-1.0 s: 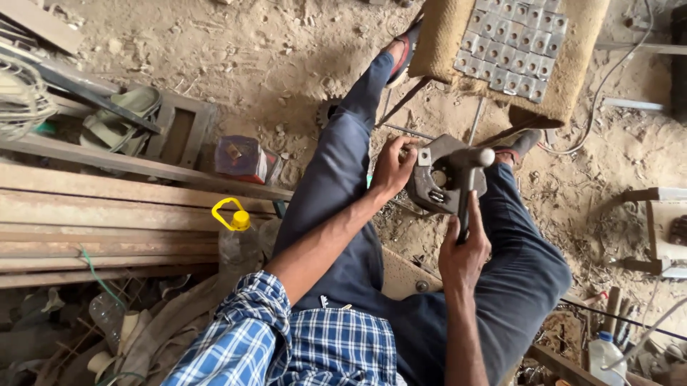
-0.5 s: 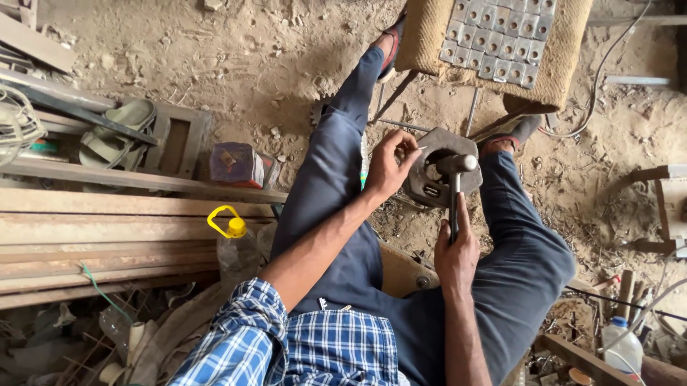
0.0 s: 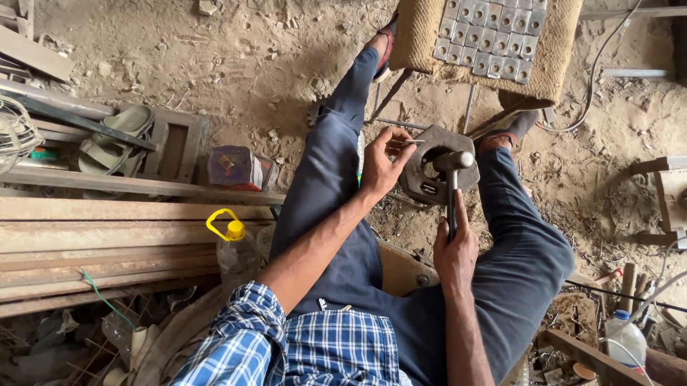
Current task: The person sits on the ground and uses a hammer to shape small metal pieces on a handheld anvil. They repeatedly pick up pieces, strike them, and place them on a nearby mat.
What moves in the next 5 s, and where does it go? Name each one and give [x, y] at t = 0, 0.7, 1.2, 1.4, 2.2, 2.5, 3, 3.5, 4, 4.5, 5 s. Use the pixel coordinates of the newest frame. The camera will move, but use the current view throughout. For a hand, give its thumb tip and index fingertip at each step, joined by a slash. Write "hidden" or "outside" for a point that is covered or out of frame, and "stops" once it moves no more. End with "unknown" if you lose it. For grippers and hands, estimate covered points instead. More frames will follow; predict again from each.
ball-peen hammer: [452, 183] [451, 182] [451, 182] [452, 181] [452, 173] [426, 165] [441, 162] [431, 165] [452, 180] stops
small metal plate with hole: [413, 142] [399, 145] [414, 151] [414, 150] [413, 150] stops
left hand: [413, 145]/[409, 141] [403, 146]/[402, 142] [407, 139]/[400, 144] [412, 153]/[408, 137] [395, 131]/[396, 122] [388, 139]/[395, 124] [394, 145]/[407, 138] [394, 142]/[399, 133] [415, 152]/[407, 141] [412, 151]/[408, 150] [412, 149]/[410, 140]
right hand: [444, 220]/[460, 190] [444, 219]/[460, 188] [444, 218]/[461, 188] [444, 218]/[461, 188] [447, 207]/[461, 179] [431, 202]/[439, 169] [438, 198]/[453, 165] [431, 205]/[439, 172] [447, 214]/[460, 184] stops

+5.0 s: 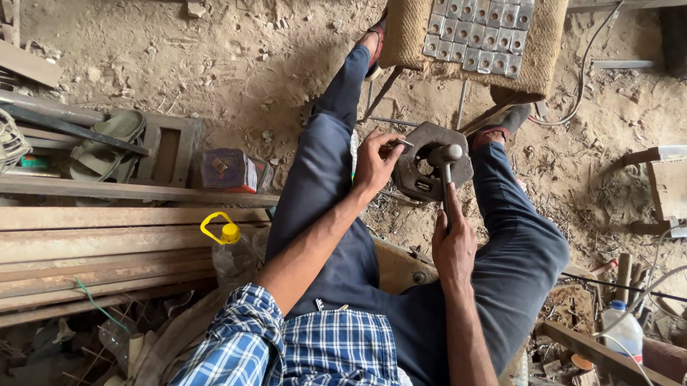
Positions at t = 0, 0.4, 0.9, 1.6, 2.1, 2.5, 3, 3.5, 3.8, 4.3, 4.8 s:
ball-peen hammer: [445, 176] [443, 176] [420, 163] [424, 165] [430, 154] [421, 161] [438, 159] [429, 163] [445, 179] stops
small metal plate with hole: [404, 143] [409, 149] [407, 150] [404, 151] [404, 151] [404, 151] [404, 151] [401, 150] [400, 150] [400, 158] [399, 162]
left hand: [404, 146]/[402, 137] [404, 141]/[398, 138] [376, 134]/[386, 131] [373, 136]/[385, 131] [381, 139]/[392, 137] [373, 137]/[383, 137] [380, 134]/[389, 136] [394, 139]/[395, 130] [407, 155]/[401, 141] [408, 162]/[404, 150] [407, 164]/[406, 157]
right hand: [441, 211]/[454, 181] [441, 210]/[451, 181] [424, 201]/[433, 170] [421, 202]/[429, 170] [431, 193]/[440, 161] [418, 202]/[428, 168] [432, 198]/[444, 169] [429, 200]/[443, 168] [439, 215]/[455, 186] stops

